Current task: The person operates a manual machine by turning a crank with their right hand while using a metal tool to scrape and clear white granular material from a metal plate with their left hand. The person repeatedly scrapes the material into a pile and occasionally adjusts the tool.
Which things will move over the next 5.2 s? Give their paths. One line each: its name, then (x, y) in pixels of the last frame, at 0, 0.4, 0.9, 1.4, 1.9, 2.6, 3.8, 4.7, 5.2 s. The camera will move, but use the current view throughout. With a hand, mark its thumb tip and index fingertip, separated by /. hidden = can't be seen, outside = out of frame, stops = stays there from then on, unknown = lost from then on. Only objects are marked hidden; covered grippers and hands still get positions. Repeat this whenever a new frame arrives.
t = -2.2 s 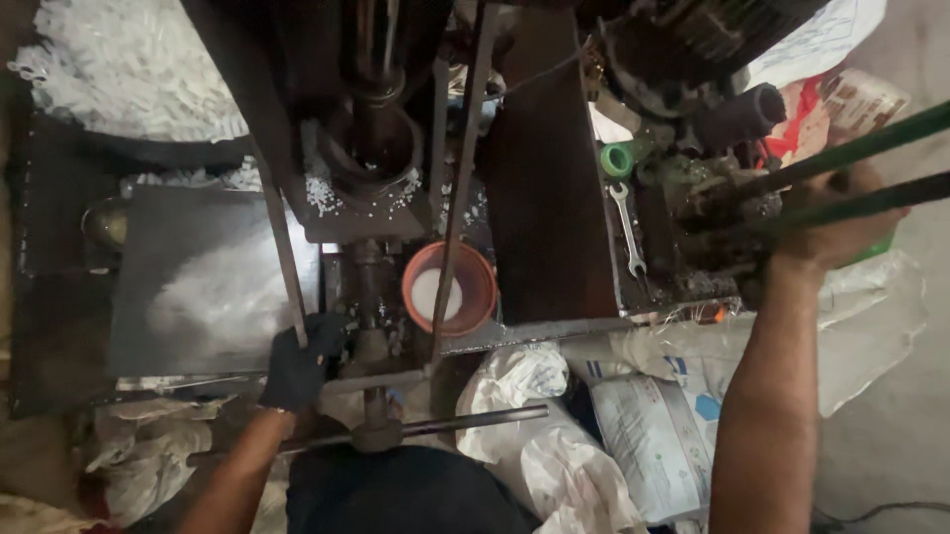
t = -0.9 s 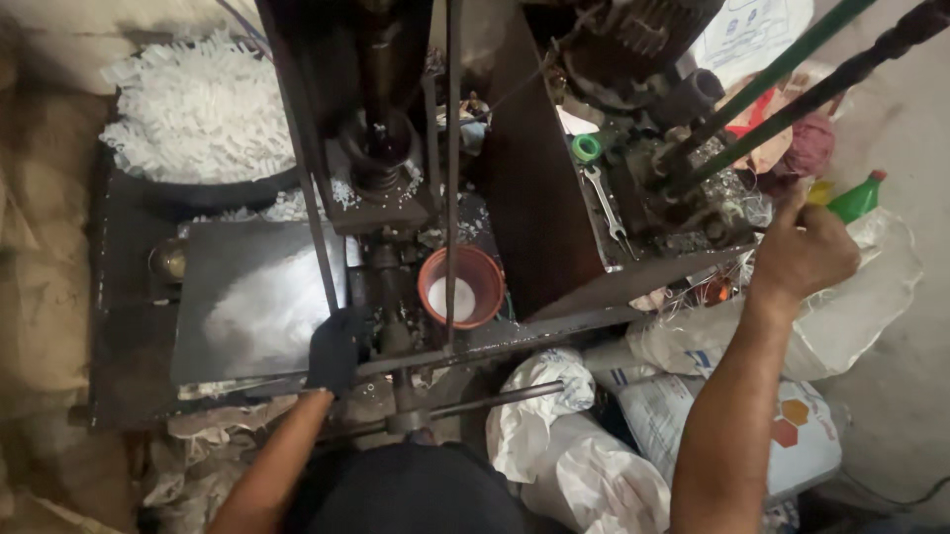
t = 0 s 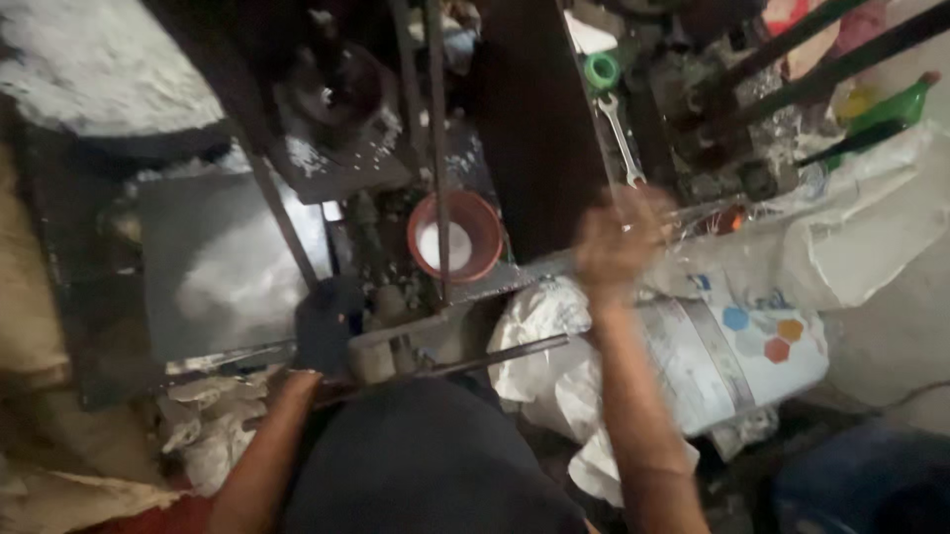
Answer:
long dark control lever: (843, 68) (843, 68) (843, 68) (843, 68) (843, 68) (843, 68) (843, 68) (853, 38) (777, 83)
handful of white plastic granules: hidden hidden hidden (474, 236) (510, 215) hidden hidden hidden hidden
left hand: (343, 294)/(353, 284) (364, 293)/(365, 278) (361, 290)/(369, 281) (361, 285)/(374, 290) (364, 289)/(371, 294) (372, 303)/(379, 297) (360, 284)/(368, 285) (353, 307)/(356, 303) (327, 430)/(314, 418)
right hand: (601, 214)/(614, 195) (446, 241)/(449, 237) (436, 259)/(440, 259) (466, 217)/(472, 226) (511, 189)/(511, 204) (469, 22)/(438, 22) (642, 206)/(647, 200) (826, 15)/(821, 44) (806, 213)/(856, 202)

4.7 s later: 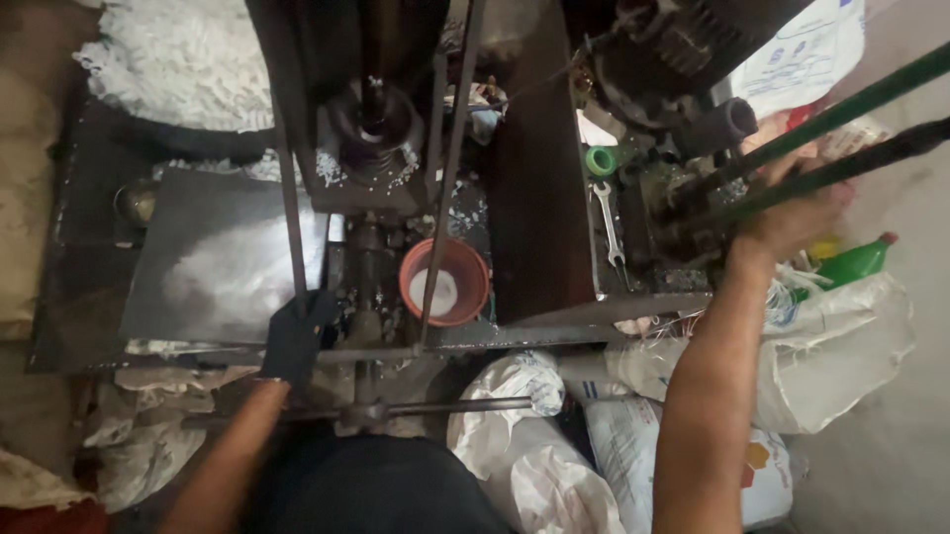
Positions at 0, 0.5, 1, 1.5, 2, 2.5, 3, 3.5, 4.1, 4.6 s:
metal T-bar crank handle: (364, 411) (363, 414) (375, 409) (369, 387) (388, 405) (387, 389) stops
long dark control lever: (824, 175) (759, 202) (759, 202) (759, 202) (759, 202) (759, 202) (759, 202) (759, 202) (759, 202) hidden
steel mold half with guide pins: hidden hidden hidden hidden hidden hidden hidden (274, 180) (184, 205) (184, 205)
flat steel mold half: hidden hidden hidden hidden hidden hidden hidden hidden (207, 236) (236, 248)
left hand: (328, 299)/(333, 299) (260, 424)/(252, 409) (257, 422)/(248, 415) (269, 377)/(265, 376) (224, 291)/(240, 290) (242, 199)/(242, 213) (351, 213)/(357, 195) (281, 211)/(266, 174) (153, 276)/(157, 269) (168, 300)/(178, 281)
right hand: (800, 147)/(795, 171) (767, 315)/(813, 316) (549, 371)/(532, 382) (443, 380)/(420, 404) (198, 351)/(223, 349) (368, 241)/(361, 267) (419, 204)/(413, 209) (407, 217)/(406, 234) (186, 263)/(240, 211) (207, 266)/(268, 218)

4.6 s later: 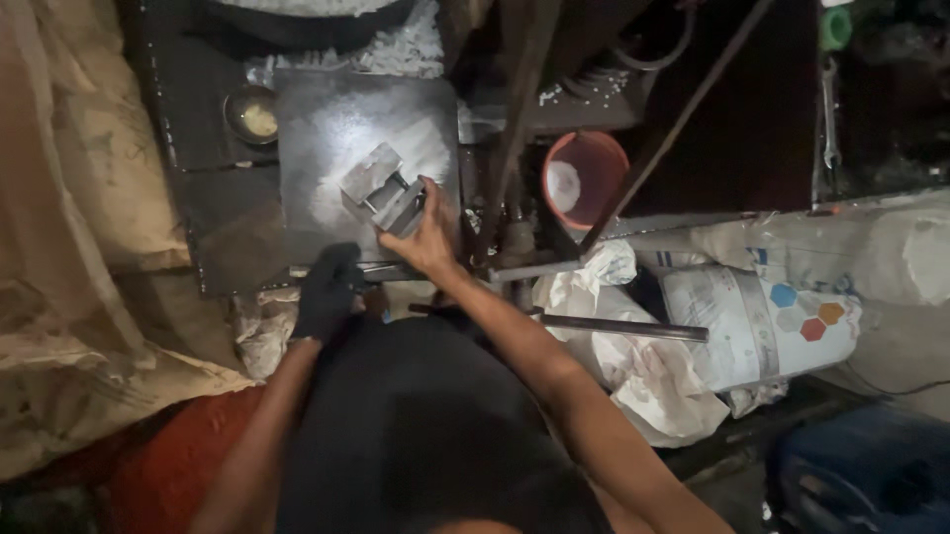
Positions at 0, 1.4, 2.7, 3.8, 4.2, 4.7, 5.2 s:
steel mold half with guide pins: (371, 178) (386, 183) (439, 215) (372, 189) (376, 192) (364, 204) (360, 192)
white molded plastic piece: hidden hidden hidden hidden (386, 208) (410, 226) (305, 36)
left hand: (351, 273)/(352, 251) (381, 182)/(386, 150) (440, 248)/(438, 182) (372, 163)/(358, 148) (373, 165)/(361, 152) (346, 180)/(340, 171) (362, 245)/(324, 181)
right hand: (381, 234)/(428, 172) (541, 229)/(545, 224) (542, 231)/(547, 226) (385, 195)/(386, 210) (398, 218)/(394, 220) (423, 243)/(417, 245) (320, 52)/(313, 54)

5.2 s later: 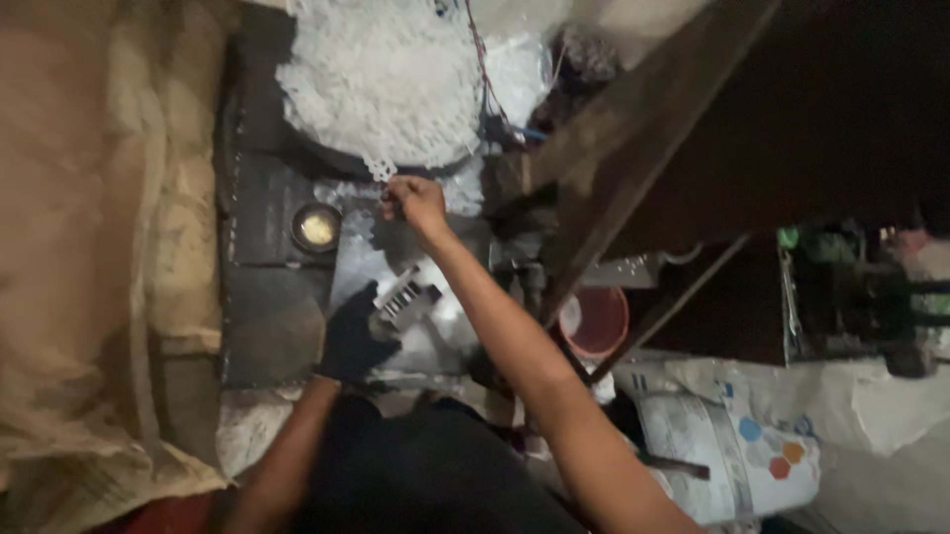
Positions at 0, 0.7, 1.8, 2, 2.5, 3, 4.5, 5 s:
steel mold half with guide pins: (404, 298) (387, 298) (428, 318) (428, 318) (428, 318) (409, 297) (495, 244) (493, 260)
flat steel mold half: hidden hidden hidden hidden (464, 328) (434, 314) hidden hidden
left hand: (396, 344)/(372, 284) (403, 326)/(378, 290) (519, 291)/(505, 278) (523, 283)/(506, 277) (451, 362)/(441, 333) (389, 300)/(387, 285) (517, 262)/(510, 243) (488, 278)/(490, 276)
right hand: (391, 181)/(384, 181) (408, 316)/(389, 260) (565, 363)/(568, 367) (565, 366)/(568, 366) (487, 382)/(484, 362) (411, 327)/(447, 297) (557, 338)/(563, 331) (573, 363)/(578, 357)

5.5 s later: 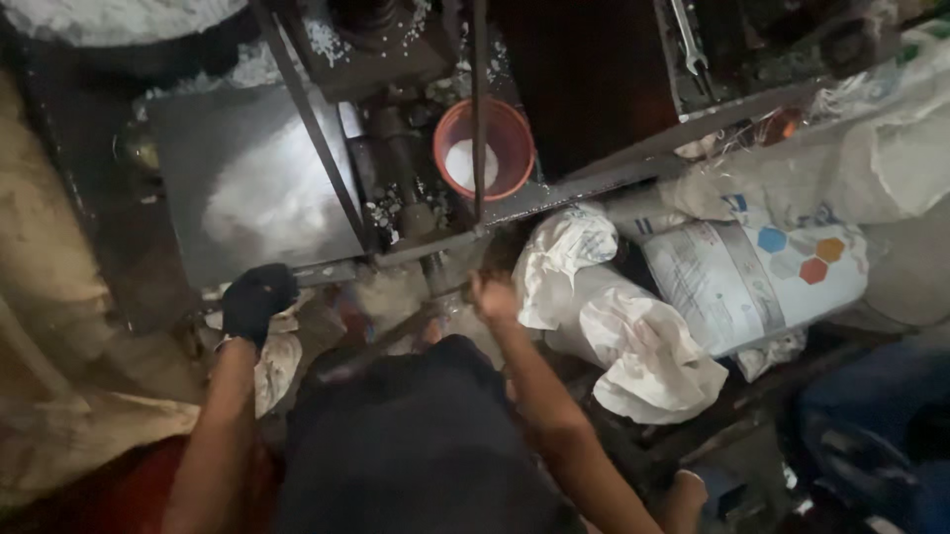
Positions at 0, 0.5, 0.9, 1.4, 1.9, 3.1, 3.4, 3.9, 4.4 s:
metal T-bar crank handle: (433, 309) (432, 294) (437, 292) (431, 285) (461, 289) stops
left hand: (275, 278)/(286, 269) (359, 329)/(349, 320) (345, 336)/(335, 331) (338, 290)/(345, 267) (394, 171)/(405, 182) (384, 179)/(396, 188) (384, 179)/(394, 186) (386, 181)/(396, 199) (385, 180)/(393, 196)
right hand: (469, 278)/(476, 277) (572, 257)/(548, 260) (604, 207)/(596, 229) (583, 208)/(588, 222) outside outside outside outside outside

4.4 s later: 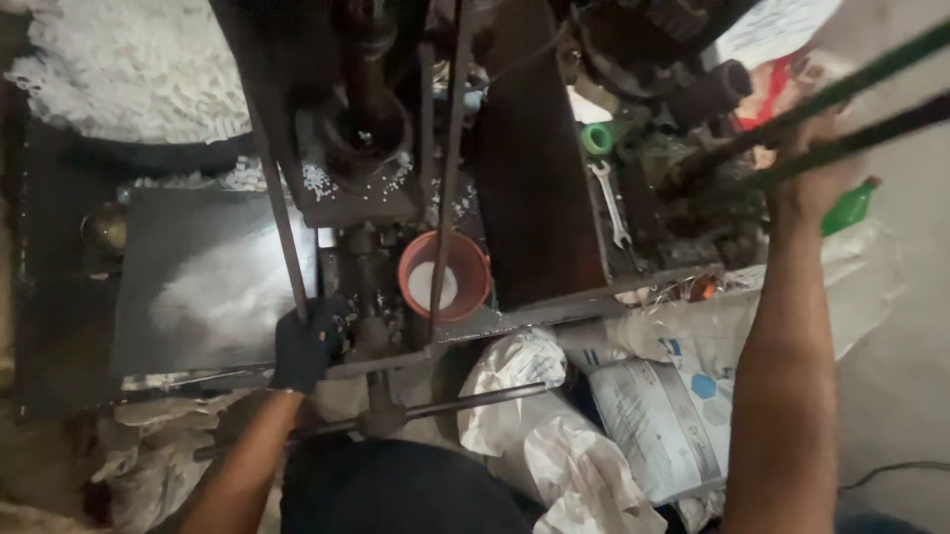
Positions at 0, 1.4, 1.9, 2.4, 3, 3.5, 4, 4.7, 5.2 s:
metal T-bar crank handle: (383, 420) (384, 425) (387, 413) (357, 425) (405, 410) stops
long dark control lever: (831, 151) (775, 183) (775, 183) (775, 183) (775, 183) (775, 183) (775, 183) hidden hidden
steel mold half with guide pins: (327, 237) (327, 237) hidden hidden hidden hidden (295, 210) (207, 273) (207, 273)
flat steel mold half: hidden hidden hidden hidden hidden hidden hidden (197, 291) (225, 301)
left hand: (329, 304)/(335, 318) (258, 447)/(248, 445) (259, 431)/(251, 432) (272, 402)/(274, 396) (202, 327)/(218, 323) (325, 220)/(312, 195) (303, 229)/(283, 193) (141, 317)/(150, 313) (179, 373)/(175, 332)
right hand: (797, 106)/(789, 124) (586, 350)/(599, 352) (559, 358)/(543, 376) (212, 472)/(213, 461) (265, 358)/(262, 362) (392, 219)/(386, 217) (386, 229)/(385, 229) (174, 321)/(225, 256) (202, 331)/(249, 268)

